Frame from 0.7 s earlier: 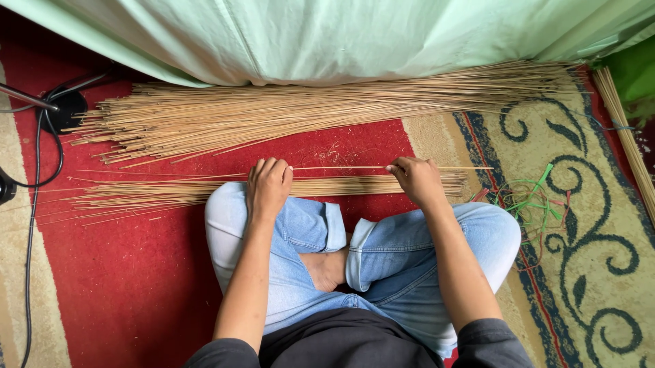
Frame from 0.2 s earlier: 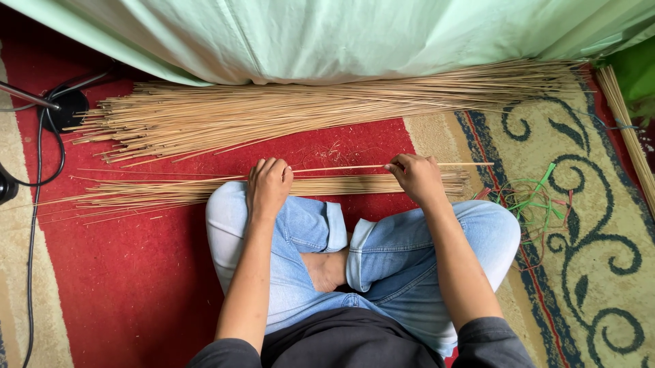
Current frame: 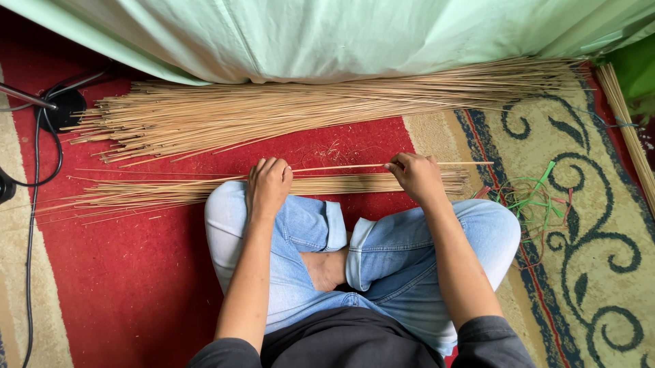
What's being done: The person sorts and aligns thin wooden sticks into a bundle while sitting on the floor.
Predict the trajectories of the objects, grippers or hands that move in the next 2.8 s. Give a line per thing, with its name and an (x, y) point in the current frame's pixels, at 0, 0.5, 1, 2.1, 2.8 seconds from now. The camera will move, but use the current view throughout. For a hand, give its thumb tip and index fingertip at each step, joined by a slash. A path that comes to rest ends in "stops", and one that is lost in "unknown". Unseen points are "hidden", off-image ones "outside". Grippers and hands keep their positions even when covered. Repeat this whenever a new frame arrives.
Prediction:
thin wooden stick: (295, 170) (290, 172) (284, 176) (272, 175) (263, 174)
left hand: (288, 168)/(284, 174) (289, 172)/(284, 175) (293, 175)/(290, 174) (306, 175)/(299, 167) (289, 154)/(280, 142)
right hand: (386, 165)/(390, 165) (390, 169)/(390, 168) (395, 173)/(397, 171) (403, 186)/(396, 173) (383, 169)/(381, 163)

